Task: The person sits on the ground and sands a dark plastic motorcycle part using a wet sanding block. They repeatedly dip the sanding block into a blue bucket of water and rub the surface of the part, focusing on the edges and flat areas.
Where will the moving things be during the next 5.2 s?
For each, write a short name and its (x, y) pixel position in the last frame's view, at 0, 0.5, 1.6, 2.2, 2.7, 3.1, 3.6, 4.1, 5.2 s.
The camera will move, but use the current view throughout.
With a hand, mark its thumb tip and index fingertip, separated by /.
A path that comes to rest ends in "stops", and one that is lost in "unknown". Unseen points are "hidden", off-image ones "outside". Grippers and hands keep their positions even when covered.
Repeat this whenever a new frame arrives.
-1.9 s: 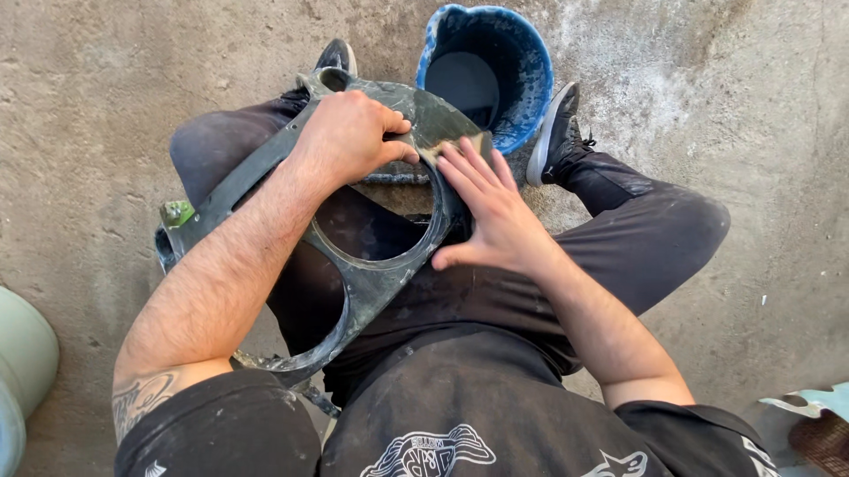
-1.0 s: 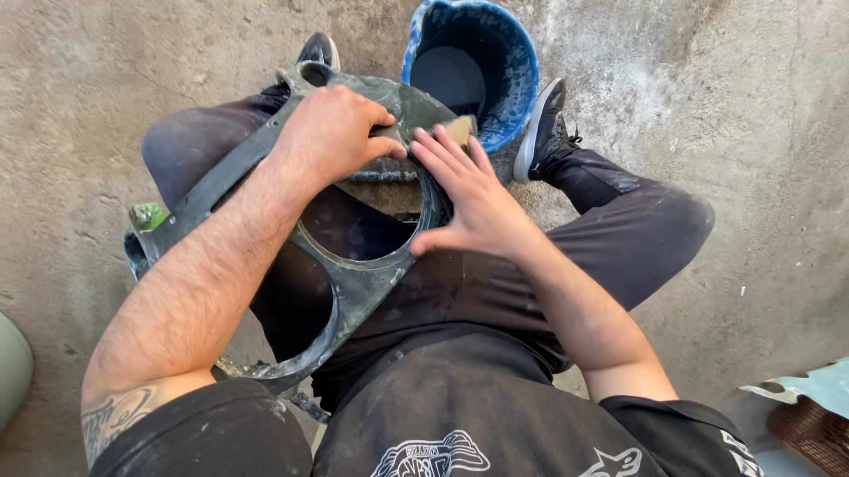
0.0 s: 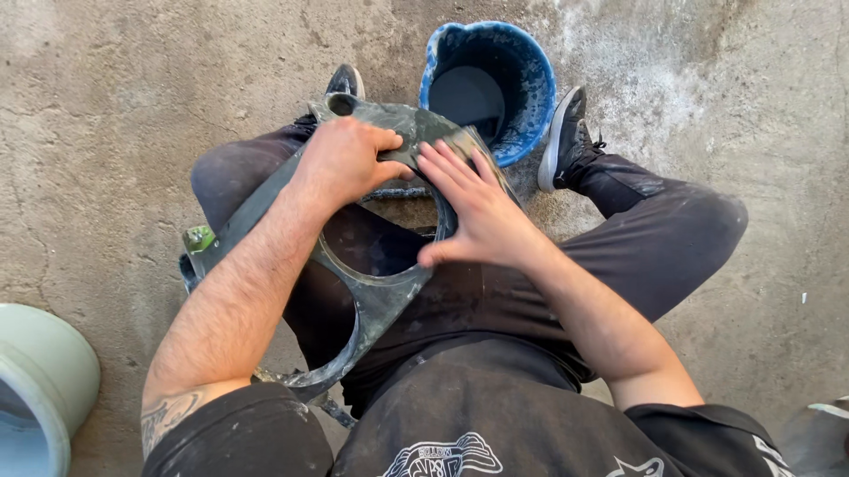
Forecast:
black sanding block: (475, 151) (473, 178) (472, 160) (475, 153) (481, 192) (478, 197) (481, 187) (477, 164) (467, 153)
right hand: (439, 301)/(440, 187) (439, 295)/(443, 177) (416, 243)/(412, 159) (437, 301)/(437, 183) (436, 314)/(444, 194) (438, 312)/(443, 199) (430, 296)/(431, 178) (421, 257)/(421, 156) (434, 289)/(435, 174)

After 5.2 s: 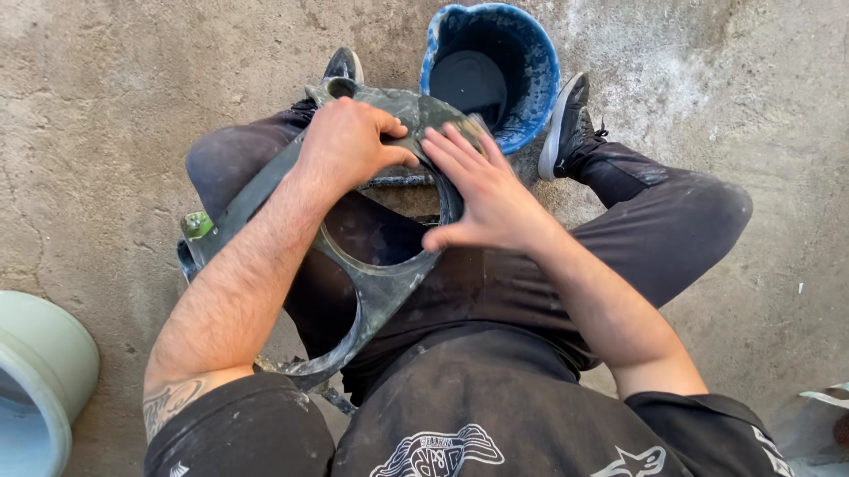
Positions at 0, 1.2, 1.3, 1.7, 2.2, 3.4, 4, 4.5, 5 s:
black sanding block: (475, 138) (469, 129) (472, 131) (474, 131) (472, 150) (472, 131) (489, 165) (484, 156) (482, 129)
left hand: (415, 156)/(407, 131) (422, 156)/(413, 146) (419, 159)/(407, 139) (416, 167)/(401, 135) (421, 150)/(405, 126) (405, 149)/(397, 115) (414, 152)/(398, 123) stops
right hand: (438, 277)/(440, 160) (429, 253)/(434, 156) (440, 265)/(440, 165) (421, 269)/(425, 157) (436, 281)/(438, 165) (422, 245)/(425, 138) (442, 268)/(443, 157) (422, 248)/(423, 145) (428, 231)/(433, 139)

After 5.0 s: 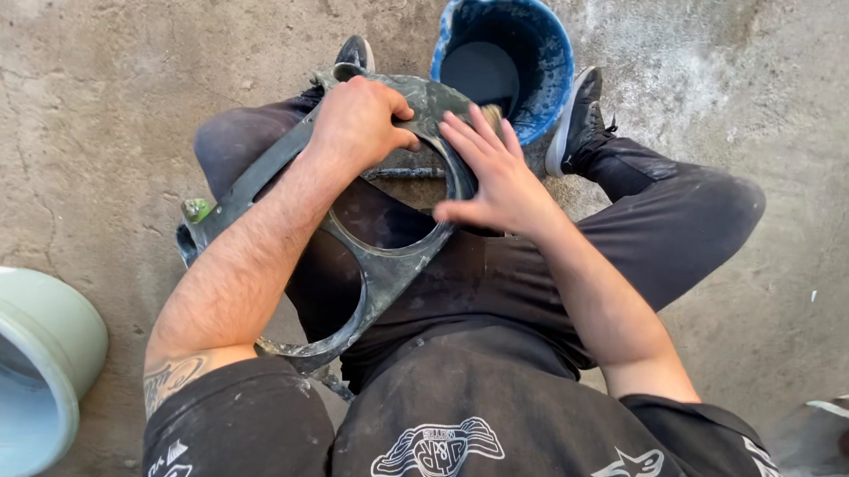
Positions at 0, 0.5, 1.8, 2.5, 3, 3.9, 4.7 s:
black sanding block: (490, 125) (492, 122) (484, 183) (495, 164) (477, 194) (494, 147) (489, 181)
right hand: (432, 226)/(440, 134) (446, 259)/(461, 154) (462, 261)/(451, 174) (464, 293)/(448, 207) (463, 253)/(453, 183) (469, 248)/(471, 166) (459, 292)/(447, 211)

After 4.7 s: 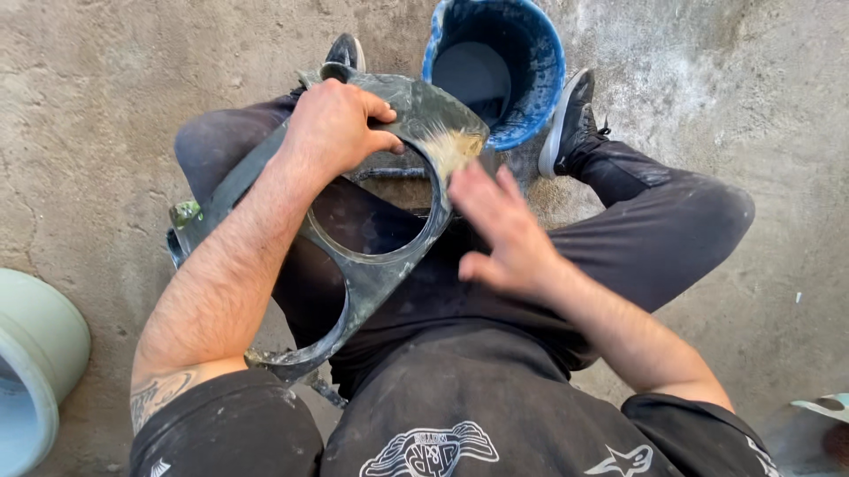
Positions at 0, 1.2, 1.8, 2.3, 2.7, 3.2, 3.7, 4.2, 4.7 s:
dark plastic motorcycle fairing: (313, 233) (324, 233) (353, 209) (361, 198) (356, 200) (354, 195) (363, 198) stops
black sanding block: (480, 172) (467, 190) (458, 195) (449, 201) (440, 188) (440, 132) (443, 159) (446, 187) (436, 154)
left hand: (401, 138)/(388, 104) (366, 129)/(351, 116) (420, 134)/(403, 111) (408, 123)/(386, 94) (412, 125)/(399, 98) (422, 127)/(409, 104) (420, 135)/(403, 103) (423, 120)/(404, 99) (421, 134)/(405, 112)
right hand: (449, 287)/(436, 202) (476, 252)/(476, 177) (447, 250)/(445, 167) (429, 251)/(428, 166) (419, 255)/(411, 149) (428, 216)/(438, 124) (423, 259)/(436, 147) (412, 273)/(422, 151) (422, 242)/(432, 132)

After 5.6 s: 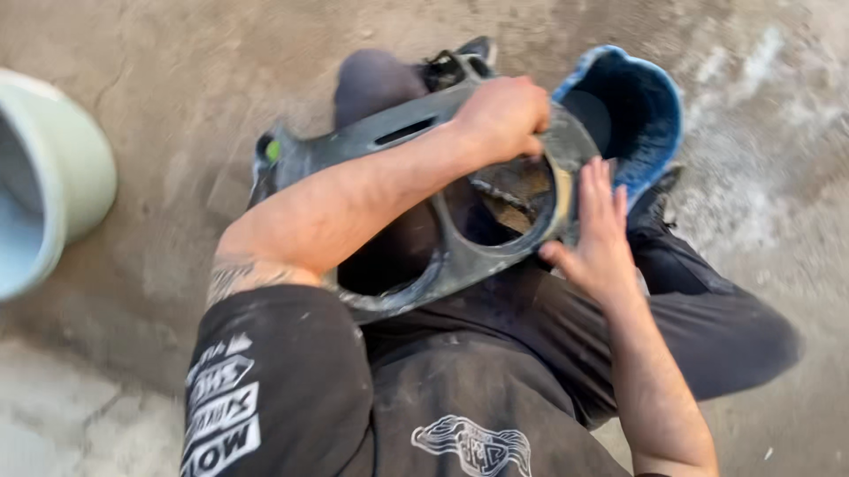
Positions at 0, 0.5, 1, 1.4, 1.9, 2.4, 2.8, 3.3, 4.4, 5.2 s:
dark plastic motorcycle fairing: (438, 207) (417, 213) (415, 204) (410, 215) (405, 201) (407, 201) (398, 200) (400, 198) (407, 197) (399, 204)
black sanding block: (600, 183) (580, 223) (606, 176) (590, 211) (583, 202) (601, 194) (581, 206) (587, 187) (593, 170) (571, 204)
left hand: (505, 151)/(482, 134) (529, 160)/(523, 135) (520, 163)/(518, 139) (520, 162)/(518, 133) (519, 154)/(517, 123) (515, 156)/(516, 126) (514, 150)/(512, 118) (513, 153)/(509, 123) (506, 144)/(507, 124) (509, 143)/(502, 112)
right hand: (507, 268)/(552, 171) (533, 275)/(563, 178) (530, 283)/(570, 195) (524, 303)/(555, 210) (546, 262)/(572, 190) (525, 291)/(559, 203) (513, 276)/(542, 203) (541, 251)/(570, 182) (503, 279)/(553, 187) (493, 279)/(536, 193)

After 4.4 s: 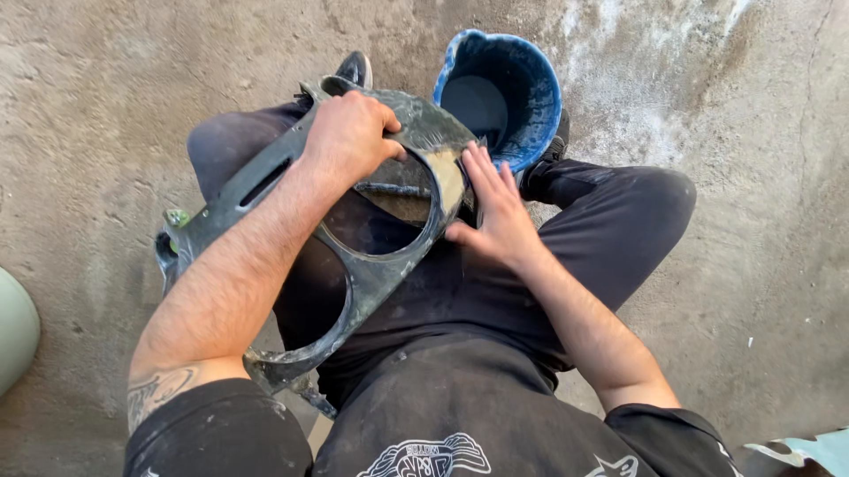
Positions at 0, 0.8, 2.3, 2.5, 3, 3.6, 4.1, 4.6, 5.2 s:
dark plastic motorcycle fairing: (326, 238) (319, 249) (313, 249) (318, 249) (309, 248) (309, 246) (318, 236) (341, 183) (366, 147)
black sanding block: (478, 162) (469, 198) (457, 204) (479, 161) (459, 201) (486, 159) (532, 133) (473, 140) (464, 168)
left hand: (401, 160)/(396, 141) (402, 159)/(387, 132) (402, 163)/(389, 136) (402, 170)/(389, 142) (398, 162)/(383, 133) (392, 171)/(389, 141) (398, 173)/(395, 140) (420, 153)/(413, 120) (412, 142)/(401, 120)
right hand: (435, 287)/(451, 187) (425, 291)/(436, 198) (431, 269)/(450, 176) (427, 308)/(445, 198) (432, 274)/(441, 180) (479, 208)/(473, 158) (519, 125)/(521, 111) (475, 105)/(474, 107) (472, 128)/(469, 128)

